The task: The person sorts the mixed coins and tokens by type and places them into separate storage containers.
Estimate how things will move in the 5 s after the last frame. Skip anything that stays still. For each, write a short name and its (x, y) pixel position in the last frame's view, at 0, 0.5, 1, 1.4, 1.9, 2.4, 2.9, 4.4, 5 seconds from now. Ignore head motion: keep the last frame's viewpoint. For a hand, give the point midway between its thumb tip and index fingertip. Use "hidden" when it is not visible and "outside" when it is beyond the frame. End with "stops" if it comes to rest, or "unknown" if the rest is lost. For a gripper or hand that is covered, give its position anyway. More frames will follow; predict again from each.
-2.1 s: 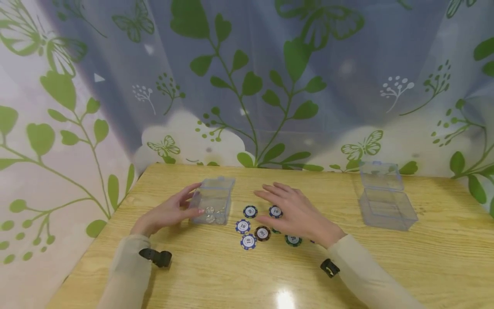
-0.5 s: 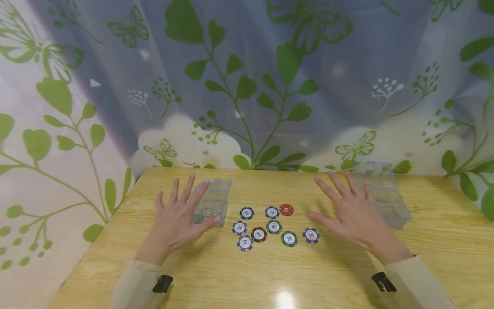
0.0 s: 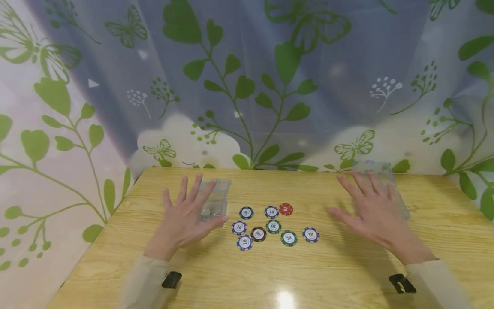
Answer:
clear plastic box with hinged lid: (381, 197) (381, 197) (381, 197) (381, 197) (381, 197) (381, 197) (379, 200) (369, 211) (367, 211)
left hand: (222, 197) (232, 197) (244, 197) (258, 198) (280, 203) (296, 212) (305, 222) (309, 232) (308, 233)
right hand: (329, 189) (353, 189) (369, 188) (379, 188) (388, 188) (393, 189) (388, 193) (383, 208) (382, 208)

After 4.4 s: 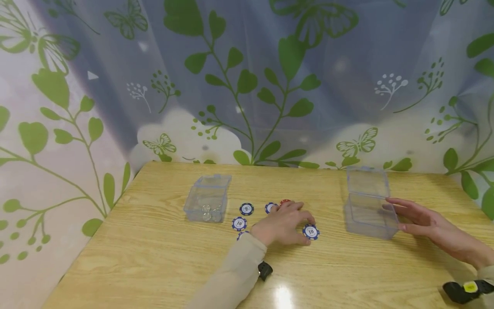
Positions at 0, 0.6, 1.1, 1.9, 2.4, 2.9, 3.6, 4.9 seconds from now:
blue and white poker chip: (311, 232) (310, 232) (312, 233) (314, 218) (321, 214) (326, 211) (336, 212) (354, 209)
left hand: (310, 229) (309, 231) (310, 230) (312, 218) (318, 212) (324, 210) (334, 211) (350, 208)

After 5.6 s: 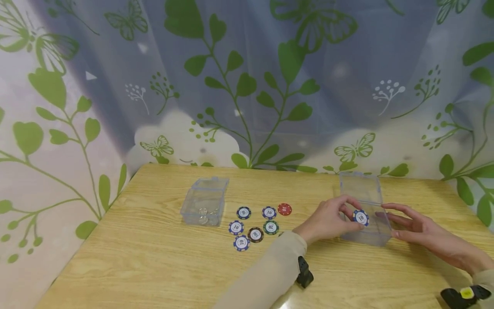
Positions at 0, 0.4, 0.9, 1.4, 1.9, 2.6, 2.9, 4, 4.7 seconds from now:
blue and white poker chip: (361, 218) (369, 236) stops
left hand: (356, 216) (356, 216) (347, 211) (310, 215) (290, 222) (285, 232) stops

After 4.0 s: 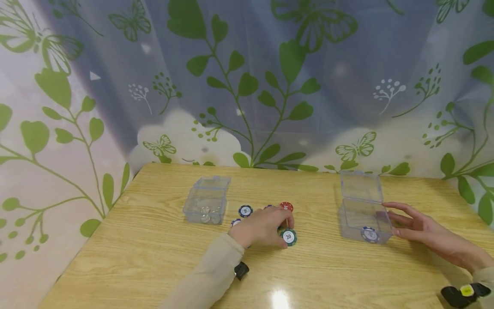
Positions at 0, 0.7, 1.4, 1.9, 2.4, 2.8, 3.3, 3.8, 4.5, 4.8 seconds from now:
green and white poker chip: (289, 237) (290, 235) (291, 234) (294, 230) (301, 223) (311, 220) (326, 218) (337, 214) (350, 212) (353, 210)
left hand: (287, 234) (290, 232) (292, 233) (295, 229) (302, 222) (312, 219) (326, 218) (337, 213) (348, 211) (351, 209)

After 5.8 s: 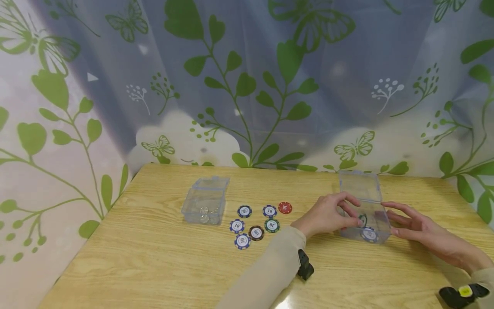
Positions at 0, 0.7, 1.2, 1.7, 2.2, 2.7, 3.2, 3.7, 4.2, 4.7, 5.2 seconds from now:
red poker chip: (285, 208) (285, 208) (285, 208) (285, 208) (285, 208) (285, 208) (285, 210) (287, 209) (290, 208) (294, 204) (301, 199)
left hand: (355, 212) (346, 209) (309, 202) (293, 200) (288, 200) (285, 206) (285, 207) (286, 207) (289, 207) (294, 203) (301, 198)

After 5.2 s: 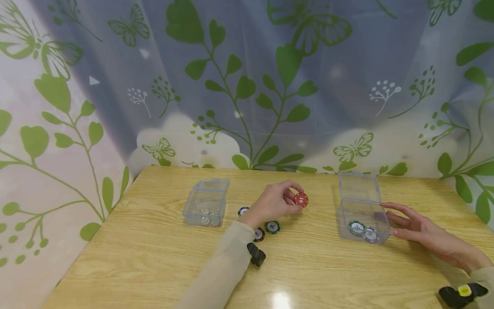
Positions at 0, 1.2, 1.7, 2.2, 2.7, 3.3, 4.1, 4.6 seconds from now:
red poker chip: (301, 200) (327, 205) (337, 209) (344, 213) (351, 215) (355, 215) stops
left hand: (300, 199) (325, 204) (334, 208) (341, 212) (347, 214) (352, 213) stops

